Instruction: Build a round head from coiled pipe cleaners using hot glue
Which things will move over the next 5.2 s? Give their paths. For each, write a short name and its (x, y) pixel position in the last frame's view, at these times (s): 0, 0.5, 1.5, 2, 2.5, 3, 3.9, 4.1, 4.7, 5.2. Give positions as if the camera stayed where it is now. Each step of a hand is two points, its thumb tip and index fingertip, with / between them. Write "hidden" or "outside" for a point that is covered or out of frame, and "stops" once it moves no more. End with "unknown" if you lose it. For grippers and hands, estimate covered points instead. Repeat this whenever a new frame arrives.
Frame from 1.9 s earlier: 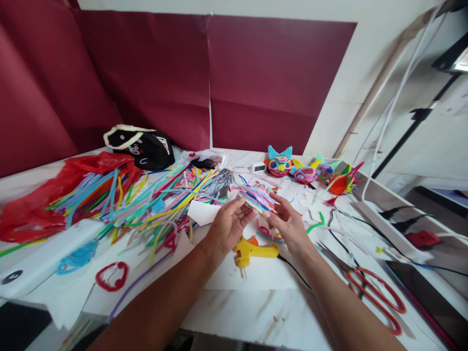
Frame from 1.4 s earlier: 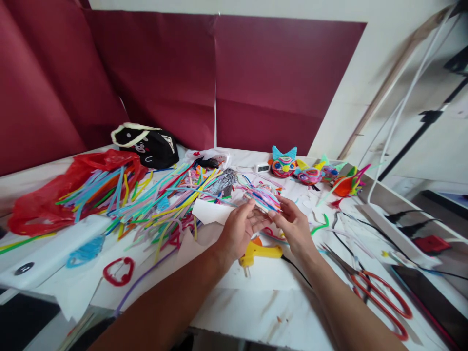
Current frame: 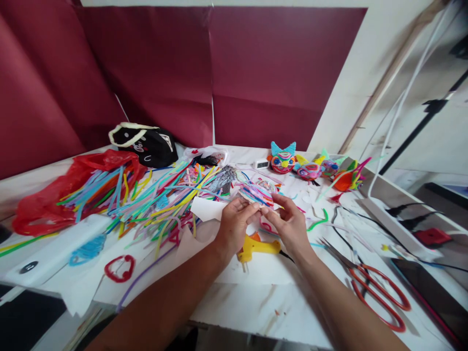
left hand: (261, 204)/(257, 201) (254, 198)/(250, 195) (254, 198)/(250, 193) (253, 198)/(250, 197) (251, 197)/(246, 197) (249, 197)/(246, 199) (263, 205)/(264, 201) (261, 203)/(261, 200) (265, 206)/(262, 198) (256, 198)/(253, 193)
right hand: (263, 208)/(270, 197) (270, 206)/(269, 210) (269, 209)/(270, 211) (268, 207)/(272, 210) (268, 207)/(276, 196) (267, 207)/(271, 191) (265, 206)/(272, 192) (267, 206)/(273, 191) (265, 208)/(271, 192) (266, 207)/(272, 199)

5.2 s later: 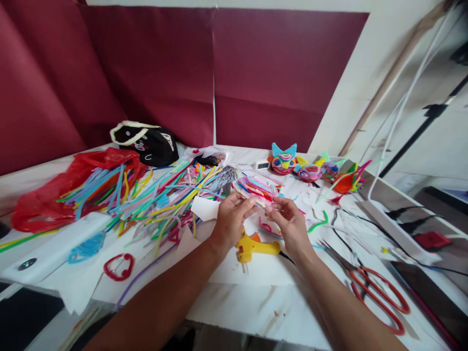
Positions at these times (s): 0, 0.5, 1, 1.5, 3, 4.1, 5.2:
multicolored coiled pipe cleaner head: (257, 191) (257, 191) (256, 191) (256, 191) (258, 194) (242, 187) (247, 188)
left hand: (258, 198)/(254, 193) (257, 198)/(254, 194) (256, 198)/(254, 194) (255, 199)/(254, 196) (258, 200)/(258, 197) (241, 190)/(234, 190) (247, 192)/(242, 192)
right hand: (267, 207)/(273, 200) (267, 206)/(274, 201) (265, 207)/(272, 200) (264, 209)/(274, 202) (264, 208)/(275, 206) (256, 231)/(257, 234) (265, 227)/(259, 220)

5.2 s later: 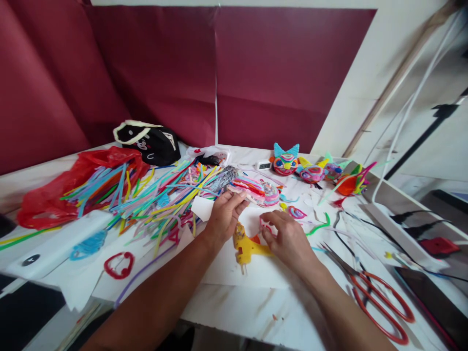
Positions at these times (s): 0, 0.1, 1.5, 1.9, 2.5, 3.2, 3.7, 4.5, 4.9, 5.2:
yellow hot glue gun: (245, 247) (245, 246) (276, 228) stops
right hand: (265, 228)/(259, 222) (260, 246)/(254, 236) (278, 243)/(270, 233) (279, 241)/(275, 240) (277, 242)/(280, 244) (277, 242)/(282, 246) (279, 244)/(282, 246) stops

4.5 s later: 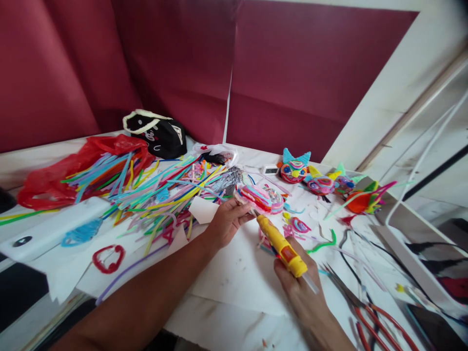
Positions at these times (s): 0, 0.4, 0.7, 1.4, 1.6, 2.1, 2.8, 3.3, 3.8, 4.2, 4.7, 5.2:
multicolored coiled pipe cleaner head: (254, 198) (254, 198) (252, 197) (254, 198) (254, 196) (253, 196) (255, 196) (256, 199) (255, 196) (253, 196) (251, 196) (242, 190)
left hand: (253, 206)/(253, 202) (252, 204)/(251, 201) (251, 203)/(249, 202) (254, 206)/(254, 202) (251, 204)/(251, 201) (248, 201)/(246, 200) (251, 203)/(252, 202) (254, 206)/(252, 207) (251, 203)/(252, 201) (249, 201)/(248, 199) (246, 199)/(244, 198) (240, 194)/(236, 195)
right hand: (279, 259)/(282, 263) (279, 259)/(284, 263) (280, 260)/(285, 262) (279, 260)/(284, 263) (280, 262)/(285, 264) (281, 261)/(285, 262) (281, 263)/(285, 263) (280, 259)/(284, 263) (281, 260)/(285, 264) (283, 262)/(285, 263) (284, 260)/(287, 262) (278, 258)/(274, 247)

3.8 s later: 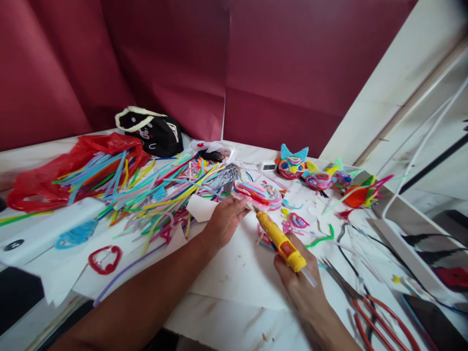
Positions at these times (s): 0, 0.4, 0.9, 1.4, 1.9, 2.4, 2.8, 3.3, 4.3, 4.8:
multicolored coiled pipe cleaner head: (252, 193) (251, 193) (249, 193) (239, 187) (240, 190) (250, 197) (252, 197) (252, 198) (261, 201) (265, 207)
yellow hot glue gun: (280, 241) (281, 240) (282, 239) (272, 238) (252, 249) stops
left hand: (249, 199)/(249, 198) (246, 198)/(246, 196) (243, 196)/(241, 195) (237, 191)/(233, 193) (243, 195)/(240, 194) (253, 204)/(253, 202) (255, 206)/(257, 203) (259, 210)/(260, 203) (260, 212)/(261, 209) (260, 211)/(258, 211)
right hand: (279, 256)/(283, 260) (281, 258)/(283, 258) (282, 255)/(285, 257) (276, 254)/(272, 243) (262, 255)/(261, 240) (259, 219)/(261, 218) (263, 220)/(263, 225) (268, 221)/(268, 226) (268, 218)/(286, 211) (267, 221)/(287, 196)

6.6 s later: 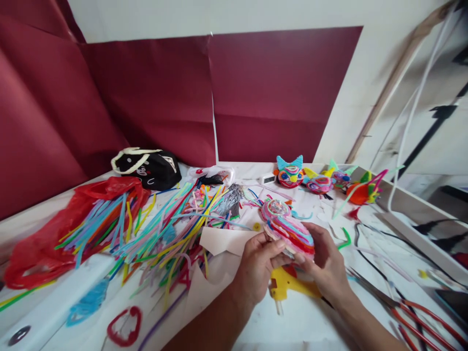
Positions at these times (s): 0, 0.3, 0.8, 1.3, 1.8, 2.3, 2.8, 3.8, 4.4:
left hand: (286, 241)/(287, 238) (286, 240)/(286, 237) (285, 237)/(283, 231) (282, 234)/(271, 218) (290, 244)/(275, 226) (287, 240)/(273, 226) (287, 243)/(274, 226) (290, 249)/(275, 221) (299, 266)/(281, 225)
right hand: (294, 253)/(304, 228) (294, 251)/(303, 226) (292, 248)/(300, 225) (293, 245)/(303, 225) (293, 245)/(301, 224) (295, 246)/(299, 222) (295, 247)/(297, 222) (298, 255)/(299, 221) (297, 265)/(294, 223)

